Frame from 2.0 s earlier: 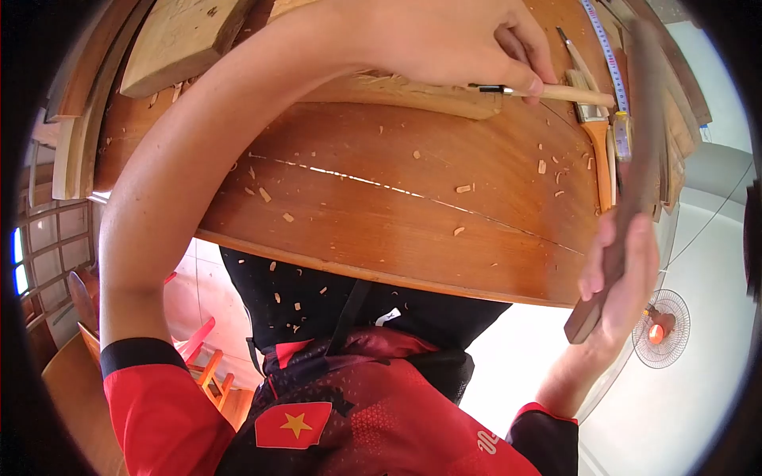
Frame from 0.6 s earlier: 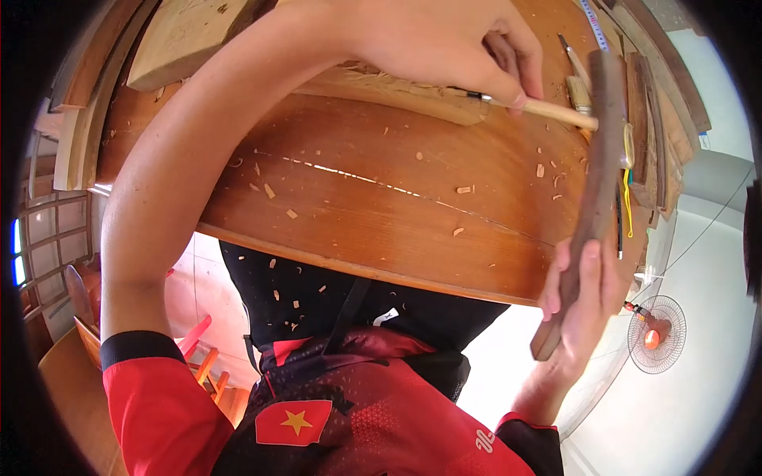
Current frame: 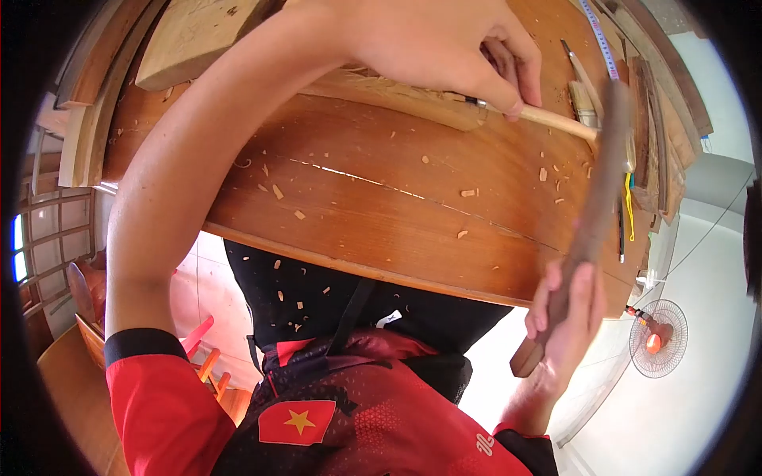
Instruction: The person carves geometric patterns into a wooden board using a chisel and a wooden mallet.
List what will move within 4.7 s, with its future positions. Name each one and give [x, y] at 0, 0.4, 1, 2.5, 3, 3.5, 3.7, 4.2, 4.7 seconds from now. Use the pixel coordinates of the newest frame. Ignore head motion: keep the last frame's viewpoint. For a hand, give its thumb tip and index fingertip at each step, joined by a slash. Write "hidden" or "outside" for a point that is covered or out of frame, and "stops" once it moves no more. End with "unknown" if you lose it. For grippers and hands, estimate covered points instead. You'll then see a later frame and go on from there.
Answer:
small chisel with light wooden handle: [531, 114] [528, 115] [523, 117] [538, 98] [523, 93] [510, 107] [505, 110] [494, 115] [496, 117]
dark wooden mallet stick: [591, 232] [613, 244] [571, 235] [574, 169] [585, 208] [598, 247] [584, 262] [547, 259] [527, 265]
left hand: [531, 99]/[527, 106] [524, 108]/[530, 102] [514, 103]/[517, 105] [530, 97]/[540, 94] [517, 89]/[529, 101] [510, 96]/[520, 95] [505, 99]/[521, 98] [487, 113]/[497, 105] [483, 113]/[497, 106]
right hand: [588, 257]/[566, 233] [612, 272]/[596, 232] [589, 266]/[573, 227] [546, 208]/[561, 168] [572, 240]/[575, 201] [583, 286]/[579, 248] [577, 294]/[571, 256] [528, 302]/[512, 292] [506, 311]/[510, 264]

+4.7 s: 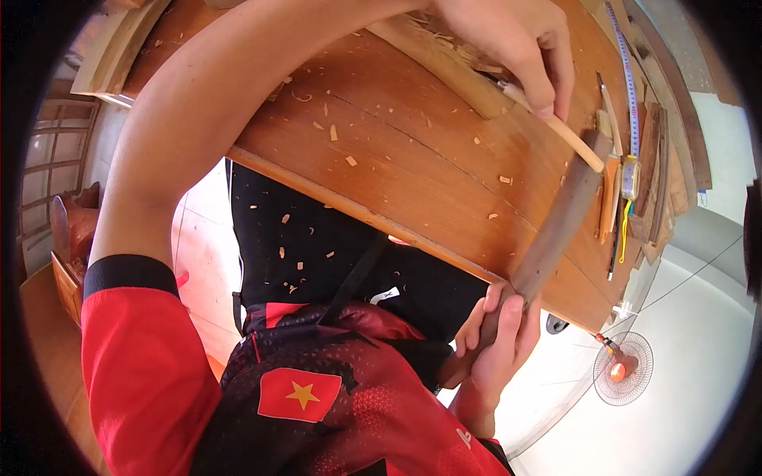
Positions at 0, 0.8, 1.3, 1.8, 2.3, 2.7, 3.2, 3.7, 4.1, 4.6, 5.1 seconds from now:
small chisel with light wooden handle: [550, 120] [540, 120] [535, 122] [533, 122] [557, 91] outside [501, 50] [533, 65] [523, 43] [504, 48] [503, 43]
dark wooden mallet stick: [542, 256] [530, 253] [548, 292] [539, 278] [608, 273] [613, 120] [598, 115] [599, 119] [590, 125] stops
left hand: [546, 113]/[549, 112] [549, 100]/[553, 115] [537, 130]/[541, 122] [528, 127]/[529, 115] [561, 93]/[540, 91] outside [456, 67]/[498, 42] [505, 80]/[525, 60] [503, 61]/[514, 37] [495, 56]/[506, 35] [501, 46]/[510, 33]
right hand: [520, 294]/[524, 255] [509, 300]/[512, 268] [525, 316]/[542, 274] [494, 322]/[505, 276] [584, 307]/[593, 261] [610, 129]/[614, 111] [597, 128]/[606, 118] [599, 135]/[609, 123] [591, 137]/[601, 126] stops

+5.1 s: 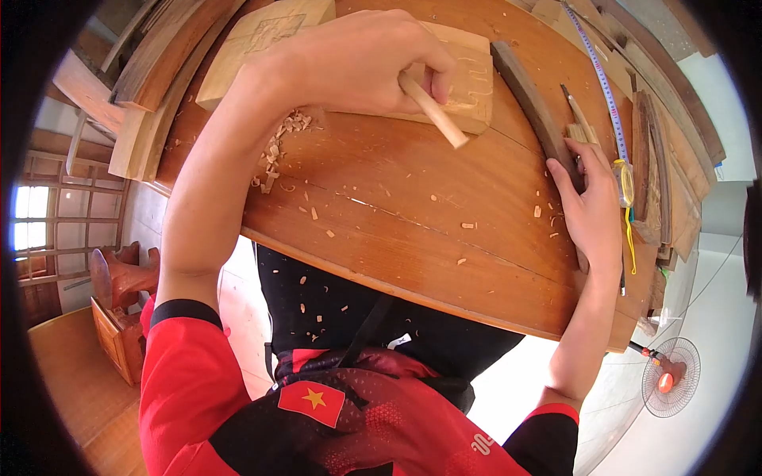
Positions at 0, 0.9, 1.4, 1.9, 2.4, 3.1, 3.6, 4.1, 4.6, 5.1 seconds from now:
small chisel with light wooden handle: [429, 105] [444, 38] [432, 52] [464, 22] [531, 98] [595, 153] [593, 149] [603, 168] [580, 147] [569, 146]
dark wooden mallet stick: [557, 148] [559, 140] [555, 137] [554, 134] [572, 143] stops
wooden board with carved geometric pattern: [411, 74] [411, 74] [411, 74] [411, 74] [411, 74] [446, 89] [447, 139] [446, 142] [436, 159] [423, 178]
left hand: [427, 108]/[433, 92] [465, 17]/[472, 20] [468, 26]/[437, 32] [479, 28]/[463, 32] [532, 129]/[508, 99] [463, 150]/[456, 70] [450, 168]/[457, 128] [437, 183]/[441, 141] [465, 167]/[496, 99] [554, 134]/[560, 127]
right hand: [555, 161]/[569, 146] [561, 155]/[573, 142] [558, 157]/[571, 142] [563, 159]/[575, 142] [529, 158]/[540, 118] [576, 134]/[555, 119] [571, 145]/[557, 132] [577, 161]/[565, 150] [571, 150]/[555, 137] [563, 147]/[553, 132]

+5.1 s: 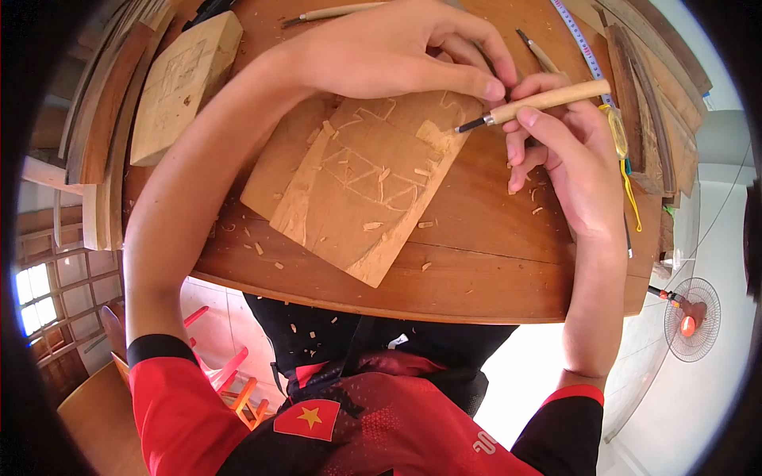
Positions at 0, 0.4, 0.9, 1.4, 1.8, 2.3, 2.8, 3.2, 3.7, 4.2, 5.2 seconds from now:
small chisel with light wooden handle: [533, 104] [525, 92] [523, 94] [516, 91] [516, 90] [508, 91] [504, 86] [500, 86] [493, 90] [502, 87] [493, 96]
dark wooden mallet stick: [534, 100] [534, 100] [534, 100] [545, 134] [636, 130] [643, 128] [635, 119] [631, 119] [623, 124] [634, 126] [627, 125]
left hand: [506, 93]/[518, 81] [505, 107]/[511, 88] [517, 110]/[507, 99] [514, 110]/[500, 99] [508, 111]/[492, 100] [508, 110]/[480, 98] [505, 116]/[480, 98] [502, 110]/[475, 98] [498, 109]/[458, 100] [497, 113]/[479, 102] [492, 116]/[462, 96]
right hand: [524, 106]/[509, 89] [525, 91]/[515, 79] [523, 95]/[514, 80] [536, 133]/[554, 110] [655, 145]/[631, 141] [661, 143]/[644, 164] [654, 140]/[636, 152] [653, 133]/[636, 151] [643, 129]/[631, 158] [657, 153]/[636, 140] [653, 148]/[637, 159]

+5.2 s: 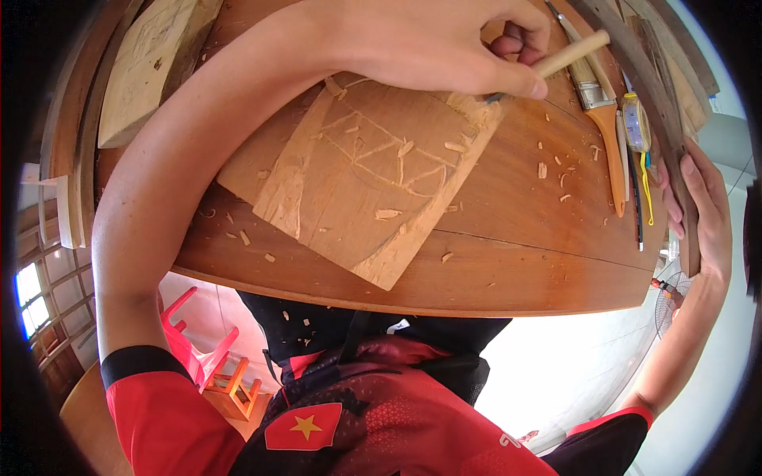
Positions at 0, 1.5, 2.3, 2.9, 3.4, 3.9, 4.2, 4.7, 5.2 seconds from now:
small chisel with light wooden handle: [547, 67] [558, 68] [562, 71] [571, 94] [565, 89] [554, 79] [555, 81] [553, 89] [557, 89]
dark wooden mallet stick: [664, 123] [679, 130] [684, 140] [696, 139] [691, 137] [682, 139] [679, 139] [671, 145] [673, 148]
left hand: [546, 90]/[507, 61] [548, 94]/[508, 68] [568, 111]/[534, 88] [568, 105]/[556, 95] [605, 105]/[558, 80] [549, 110]/[520, 82] [549, 99]/[514, 85] [549, 114]/[519, 83] [533, 107]/[516, 81]
right hand: [685, 151]/[665, 157] [696, 158]/[675, 134] [699, 194]/[678, 175] [707, 190]/[684, 160] [701, 191]/[680, 171] [696, 188]/[675, 162] [694, 181]/[675, 156] [689, 188]/[669, 174] [686, 202]/[665, 177]

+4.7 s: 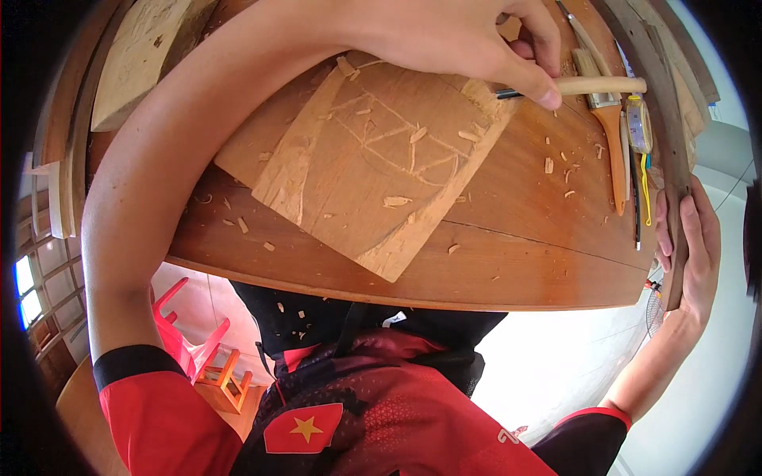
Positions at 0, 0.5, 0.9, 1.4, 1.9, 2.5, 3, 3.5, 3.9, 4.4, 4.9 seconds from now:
small chisel with light wooden handle: [570, 86] [574, 86] [611, 31] [601, 58] [585, 69] [579, 72] [574, 69] [572, 72] [565, 84] [574, 92] [589, 93]
dark wooden mallet stick: [674, 149] [676, 151] [677, 145] [693, 159] [690, 146] [678, 141] [674, 140] [684, 152] [659, 165] [673, 177] [685, 171]
left hand: [567, 109]/[536, 77] [552, 102]/[532, 75] [602, 72]/[597, 51] [586, 82]/[565, 63] [572, 79]/[546, 72] [573, 90]/[549, 69] [573, 78]/[538, 66] [563, 88]/[532, 76] [560, 88]/[532, 74] [562, 104]/[545, 82] [570, 94]/[560, 82]
right hand: [690, 192]/[670, 176] [686, 204]/[666, 179] [690, 200]/[669, 168] [702, 212]/[682, 179] [705, 190]/[685, 163] [695, 184]/[672, 168] [688, 185]/[666, 178] [685, 207]/[661, 189] [671, 220]/[647, 207] [680, 238]/[658, 211] [691, 242]/[669, 214]

